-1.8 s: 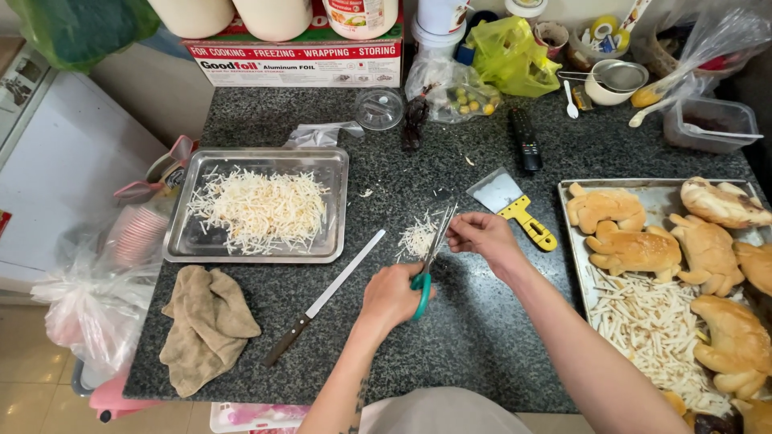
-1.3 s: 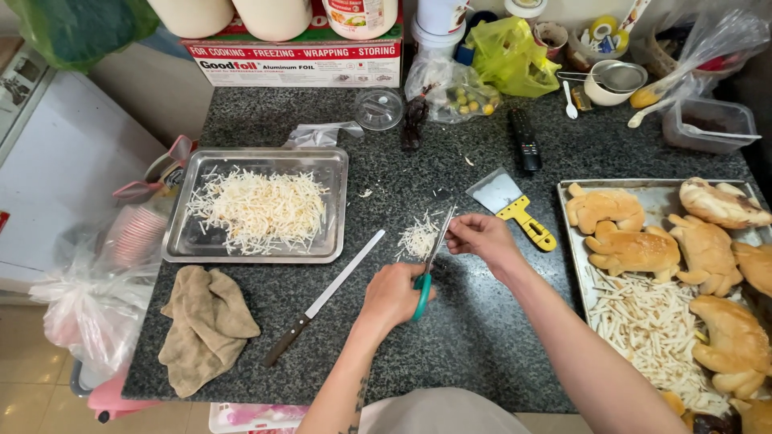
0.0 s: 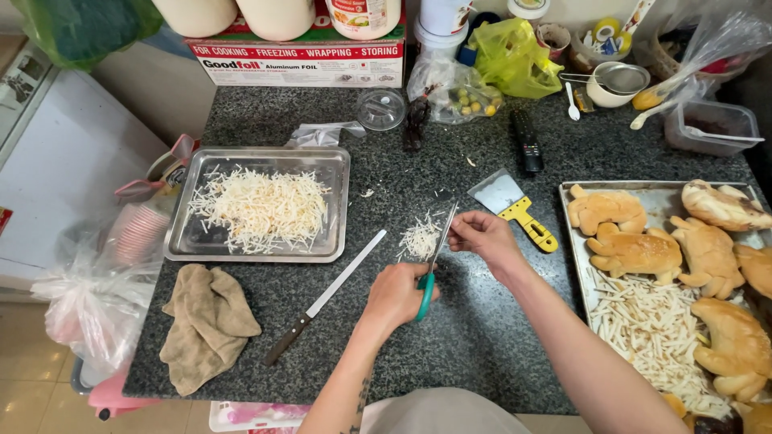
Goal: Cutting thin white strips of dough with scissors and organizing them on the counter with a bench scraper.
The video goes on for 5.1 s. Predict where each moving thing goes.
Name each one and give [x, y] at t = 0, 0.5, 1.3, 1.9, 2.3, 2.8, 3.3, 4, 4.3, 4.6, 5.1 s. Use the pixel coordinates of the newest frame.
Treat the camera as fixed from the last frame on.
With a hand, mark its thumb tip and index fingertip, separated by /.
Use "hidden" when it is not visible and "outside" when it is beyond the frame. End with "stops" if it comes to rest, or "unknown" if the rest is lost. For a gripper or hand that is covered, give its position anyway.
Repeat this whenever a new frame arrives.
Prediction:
teal-handled scissors: [432, 263] [408, 282] [422, 317] [416, 316] stops
yellow-handled bench scraper: [514, 210] [514, 210] [514, 210] [510, 220] [507, 215] [499, 220] [501, 226] [506, 247] [510, 244] [506, 242] [517, 134]
long serrated knife with dark handle: [327, 295] [327, 295] [327, 295] [333, 305] [345, 277] [343, 246] [371, 239] [356, 249] [336, 255] [339, 244] [347, 230]
left hand: [438, 290]/[435, 284] [417, 299]/[411, 286] [405, 337]/[411, 310] [321, 335]/[316, 306] [343, 307]/[341, 297] [344, 268]/[341, 265] [367, 259]/[368, 258] [354, 267]/[351, 268] [341, 265]/[338, 271] [344, 261]/[344, 266] [349, 253]/[351, 256]
right hand: [453, 222]/[452, 225] [449, 230]/[449, 237] [506, 269]/[518, 251] [519, 245]/[530, 224] [526, 238]/[528, 215] [519, 245]/[520, 221] [520, 249]/[520, 227] [523, 269]/[524, 246] [525, 268]/[528, 246] [522, 265]/[526, 243] [530, 135]/[533, 132]

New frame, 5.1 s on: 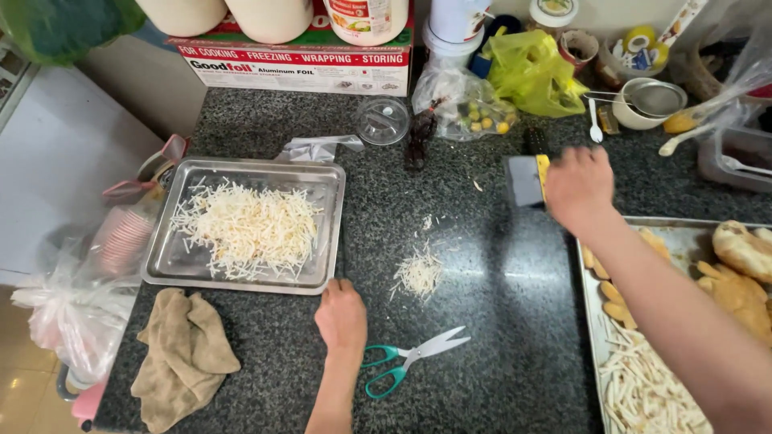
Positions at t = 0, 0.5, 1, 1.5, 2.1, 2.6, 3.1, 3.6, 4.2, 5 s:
yellow-handled bench scraper: [542, 178] [468, 173] [532, 223] [474, 235] [468, 309] [461, 303] [453, 293] [343, 238] [488, 219] [464, 229]
long serrated knife with dark handle: [343, 272] [398, 259] [355, 286] [346, 285] [370, 290] [403, 302] [340, 298] [230, 299] [330, 294] hidden
small pile of white dough shreds: [417, 274] [417, 274] [417, 274] [420, 278] [419, 278] [431, 278] [427, 267] [304, 227] hidden hidden
left hand: [344, 291]/[346, 293] [388, 281]/[388, 279] [354, 314]/[354, 309] [352, 314]/[352, 312] [366, 318]/[366, 316] [388, 331]/[386, 327] [335, 323]/[336, 315] [235, 344]/[232, 337] [314, 340]/[315, 332] [317, 357]/[322, 350]
right hand: [555, 176]/[558, 173] [478, 178]/[486, 173] [549, 213]/[559, 216] [499, 237]/[498, 225] [481, 311]/[490, 319] [474, 301]/[480, 308] [470, 295]/[473, 302] [356, 231]/[374, 236] [495, 205]/[504, 214] [465, 217]/[481, 223]

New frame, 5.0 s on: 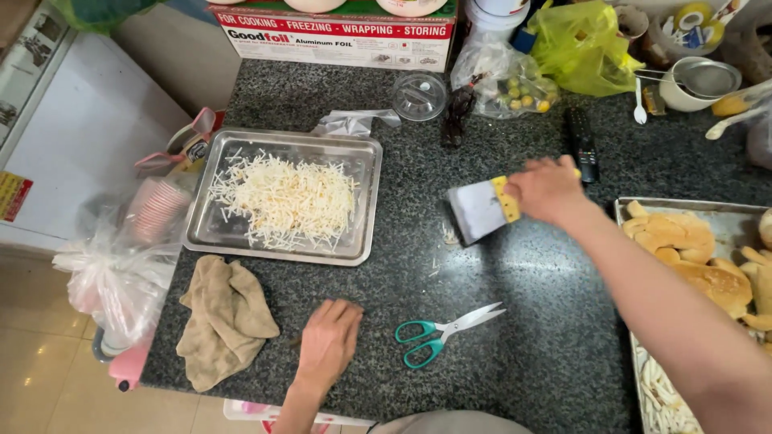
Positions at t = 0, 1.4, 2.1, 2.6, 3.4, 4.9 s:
yellow-handled bench scraper: [502, 200] [472, 216] [469, 270] [470, 269] [363, 213] [582, 278]
long serrated knife with dark handle: hidden [382, 261] [406, 280] [416, 281] [307, 256] [380, 306]
few tiny dough scraps: [448, 233] [430, 239] [428, 250] [438, 252] hidden hidden
left hand: [357, 320]/[362, 314] [367, 307]/[367, 301] [400, 308]/[399, 305] [403, 308]/[406, 303] [310, 282]/[307, 272] [444, 372]/[450, 329]
right hand: [503, 189]/[518, 195] [477, 209]/[488, 200] [476, 265]/[493, 272] [483, 262]/[493, 278] [374, 201]/[395, 209] [574, 303]/[586, 296]

